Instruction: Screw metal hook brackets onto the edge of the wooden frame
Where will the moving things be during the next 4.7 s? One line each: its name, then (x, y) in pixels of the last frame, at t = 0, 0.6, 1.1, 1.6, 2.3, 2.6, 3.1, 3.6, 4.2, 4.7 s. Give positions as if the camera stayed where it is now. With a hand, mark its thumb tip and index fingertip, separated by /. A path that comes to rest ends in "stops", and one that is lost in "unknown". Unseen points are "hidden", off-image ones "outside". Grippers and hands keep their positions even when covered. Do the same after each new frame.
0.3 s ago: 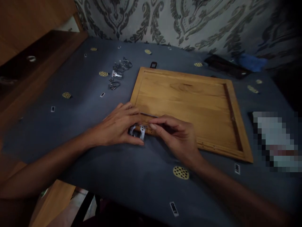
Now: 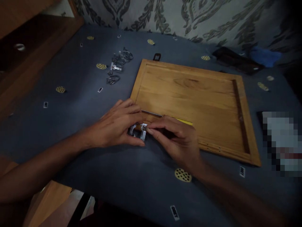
yellow and black screwdriver: (171, 118) (171, 118) (171, 118) (171, 118) (171, 118) (171, 118) (171, 118) (170, 119) (231, 102) (179, 110)
right hand: (147, 129)/(144, 130) (150, 130)/(140, 127) (149, 131)/(142, 132) (149, 132)/(143, 133) (148, 132)/(144, 137) (148, 132)/(143, 133) (148, 131)/(141, 126) (172, 125)/(170, 115) (251, 85)/(241, 101) (177, 102)/(167, 97)

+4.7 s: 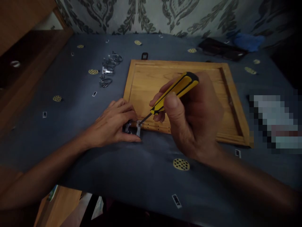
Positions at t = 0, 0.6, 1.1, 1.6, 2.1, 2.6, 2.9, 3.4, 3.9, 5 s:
yellow and black screwdriver: (163, 103) (156, 104) (147, 98) (152, 101) (171, 93) (162, 100) (160, 105) (159, 106) (159, 109) (158, 100)
right hand: (160, 96)/(151, 92) (136, 99)/(161, 102) (132, 90)/(152, 102) (137, 99)/(149, 99) (148, 81)/(185, 91) (141, 96)/(172, 102) (143, 97)/(166, 101) (141, 105)/(167, 117) (144, 114)/(155, 107) (145, 96)/(158, 97)

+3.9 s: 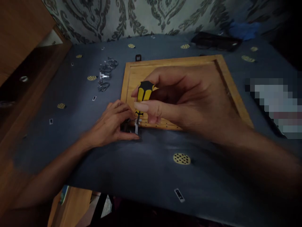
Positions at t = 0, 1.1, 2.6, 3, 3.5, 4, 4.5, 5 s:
yellow and black screwdriver: (141, 105) (145, 98) (146, 98) (146, 98) (149, 95) (145, 100) (142, 108) (142, 106)
right hand: (125, 110)/(141, 104) (131, 95)/(147, 95) (133, 97)/(149, 95) (130, 98)/(148, 97) (133, 91)/(154, 92) (130, 98)/(150, 98) (130, 112)/(136, 111) (129, 112)/(134, 106)

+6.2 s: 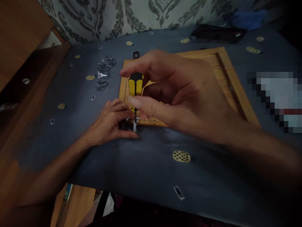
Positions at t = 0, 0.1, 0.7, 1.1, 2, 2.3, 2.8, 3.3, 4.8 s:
yellow and black screwdriver: (136, 97) (135, 98) (134, 105) (142, 95) (139, 100) (143, 103) (143, 103) (146, 99) hidden
right hand: (119, 104)/(130, 92) (125, 98)/(123, 90) (123, 113)/(145, 108) unknown

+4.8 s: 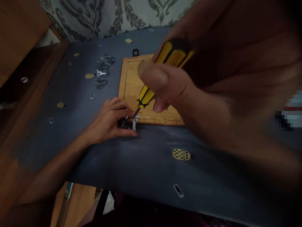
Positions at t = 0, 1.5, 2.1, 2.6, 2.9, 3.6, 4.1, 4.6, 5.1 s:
yellow and black screwdriver: hidden (140, 100) (143, 103) (144, 96) (144, 98) (136, 96) (142, 99) stops

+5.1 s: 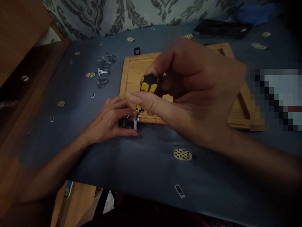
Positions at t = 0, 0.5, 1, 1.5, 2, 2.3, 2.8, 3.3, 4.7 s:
yellow and black screwdriver: (144, 97) (140, 100) (141, 100) (142, 96) (142, 96) (139, 100) (139, 101) (139, 100) (141, 93)
right hand: (120, 92)/(155, 91) (131, 97)/(132, 101) (118, 100)/(157, 99) (110, 79)/(166, 87) (118, 93)/(157, 96) (122, 95)/(139, 96) (125, 102)/(144, 99) (116, 99)/(161, 97) (123, 89)/(160, 90)

